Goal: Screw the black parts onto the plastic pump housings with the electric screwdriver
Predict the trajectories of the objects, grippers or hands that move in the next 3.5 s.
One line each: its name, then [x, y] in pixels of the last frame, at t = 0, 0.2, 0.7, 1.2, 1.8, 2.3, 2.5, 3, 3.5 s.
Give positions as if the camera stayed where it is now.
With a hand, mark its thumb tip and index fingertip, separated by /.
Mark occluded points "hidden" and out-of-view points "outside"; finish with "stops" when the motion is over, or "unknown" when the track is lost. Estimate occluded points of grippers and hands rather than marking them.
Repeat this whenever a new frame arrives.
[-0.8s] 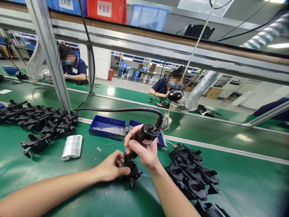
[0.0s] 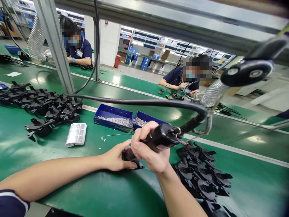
black electric screwdriver: [151, 142] [153, 143] [180, 137] [164, 126] [163, 127] [166, 135] [160, 134] [160, 133] [156, 132]
black plastic pump housing: [134, 162] [134, 161] [130, 150] [131, 149] [131, 151] [129, 148] [129, 147] [128, 147] [133, 158]
left hand: [139, 168]/[140, 150] [140, 169]/[141, 151] [134, 161]/[133, 134] [134, 160]/[133, 135] [134, 161]/[133, 135] [132, 156]/[131, 132] [133, 156]/[133, 133] [134, 158]/[132, 134] [138, 172]/[135, 144]
right hand: [134, 142]/[142, 138] [133, 139]/[143, 138] [161, 128]/[171, 127] [147, 124]/[155, 123] [149, 121]/[155, 123] [153, 130]/[160, 128] [143, 134]/[151, 131] [146, 131]/[152, 130] [147, 123]/[152, 124]

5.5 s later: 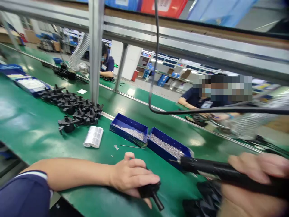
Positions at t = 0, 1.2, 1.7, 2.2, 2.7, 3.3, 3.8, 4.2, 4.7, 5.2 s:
black electric screwdriver: hidden hidden hidden hidden [261, 186] [178, 160] [168, 159] [169, 159] [173, 155] [166, 152]
black plastic pump housing: [149, 189] hidden [187, 187] stops
black plastic pump housing: [67, 125] [64, 133] [122, 178] [133, 178] [133, 178] [134, 182] [136, 184] [139, 184] [144, 182] [145, 181]
left hand: [150, 210]/[160, 178] [66, 129]/[68, 127] [126, 171]/[118, 166] [116, 150]/[116, 149] [115, 145]/[119, 147] [126, 173]/[127, 171] [134, 182]/[130, 172] [139, 189]/[131, 177] [140, 179]/[137, 174] [140, 179]/[137, 174]

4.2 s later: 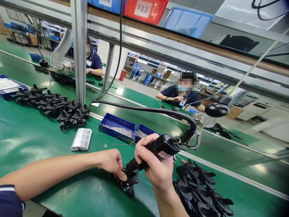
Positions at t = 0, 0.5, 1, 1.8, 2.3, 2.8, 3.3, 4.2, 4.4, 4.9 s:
black electric screwdriver: [151, 153] [154, 149] [149, 146] [151, 152] [169, 149] [161, 148] [159, 151] [158, 152] [163, 151] [154, 158]
black plastic pump housing: [128, 180] [132, 178] [132, 176] [135, 179] stops
left hand: [129, 184]/[120, 174] [129, 175]/[126, 170] [129, 175]/[127, 171] [102, 144]/[106, 146] [102, 144]/[106, 146] [101, 142]/[105, 144] [109, 150]/[113, 150] [141, 184]/[131, 179] [136, 184]/[130, 178] [137, 182]/[129, 179]
right hand: [139, 145]/[143, 146] [142, 139]/[147, 140] [138, 137]/[142, 140] [138, 141]/[142, 141] [153, 137]/[158, 140] [153, 138]/[155, 139] [148, 142]/[151, 142] [146, 143]/[149, 144] [153, 142]/[157, 143] [143, 160]/[146, 152]

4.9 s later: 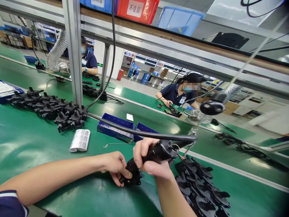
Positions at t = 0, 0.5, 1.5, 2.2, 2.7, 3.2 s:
black electric screwdriver: [150, 156] [143, 148] [146, 149] [146, 148] [153, 150] [151, 150]
left hand: [136, 180]/[128, 178] [129, 178]/[127, 167] [133, 180]/[126, 176] [135, 180]/[124, 174] [133, 179]/[130, 166] [108, 146]/[108, 145]
right hand: [140, 158]/[142, 151] [162, 147]/[139, 136] [159, 147]/[142, 139] [139, 145]/[141, 137] [144, 139]/[147, 139] [139, 140]/[140, 141]

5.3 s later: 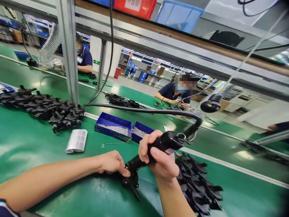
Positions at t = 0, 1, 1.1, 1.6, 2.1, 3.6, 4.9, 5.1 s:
black electric screwdriver: [153, 151] [148, 151] [149, 152] [148, 149] [142, 152] [143, 144] [156, 146] [149, 145]
black plastic pump housing: [131, 180] [129, 180] [127, 183] [122, 177] [122, 177] [124, 171] [127, 164] [126, 163]
left hand: [133, 177]/[122, 174] [134, 180]/[125, 173] [133, 173]/[126, 170] [98, 144]/[102, 146] [104, 149]/[108, 150] [127, 169]/[120, 163] [132, 176]/[131, 148] [132, 173]/[132, 147]
right hand: [151, 148]/[150, 143] [143, 152]/[143, 146] [143, 152]/[143, 146] [137, 138]/[139, 141] [135, 146]/[139, 146] [137, 134]/[141, 134] [148, 137]/[152, 135] [146, 139]/[150, 136]

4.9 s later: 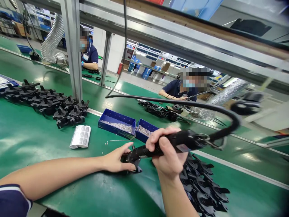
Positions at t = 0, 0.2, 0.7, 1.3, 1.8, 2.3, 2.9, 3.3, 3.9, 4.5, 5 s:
black electric screwdriver: [165, 146] [158, 144] [150, 143] [166, 144] [158, 138] [161, 140] [162, 137] [172, 140] [159, 143] [164, 138] [158, 135]
black plastic pump housing: [132, 163] [131, 161] [129, 161] [126, 162] [130, 158] [135, 156] [136, 157] [135, 151] [137, 153] [142, 165] [140, 161]
left hand: [135, 173]/[135, 146] [135, 171]/[136, 145] [138, 172]/[138, 156] [133, 167]/[133, 143] [134, 165]/[132, 141] [134, 163]/[132, 140] [133, 164]/[133, 141] [133, 160]/[132, 138] [134, 160]/[134, 139] [137, 177]/[137, 152] [139, 178]/[138, 153]
right hand: [157, 136]/[161, 134] [154, 137]/[158, 134] [137, 137]/[143, 138] [156, 131]/[164, 131] [147, 130]/[152, 129] [149, 136]/[154, 134] [150, 131]/[153, 133] [159, 135]/[163, 135] [142, 145]/[148, 143] [153, 130]/[158, 131] [144, 135]/[149, 134]

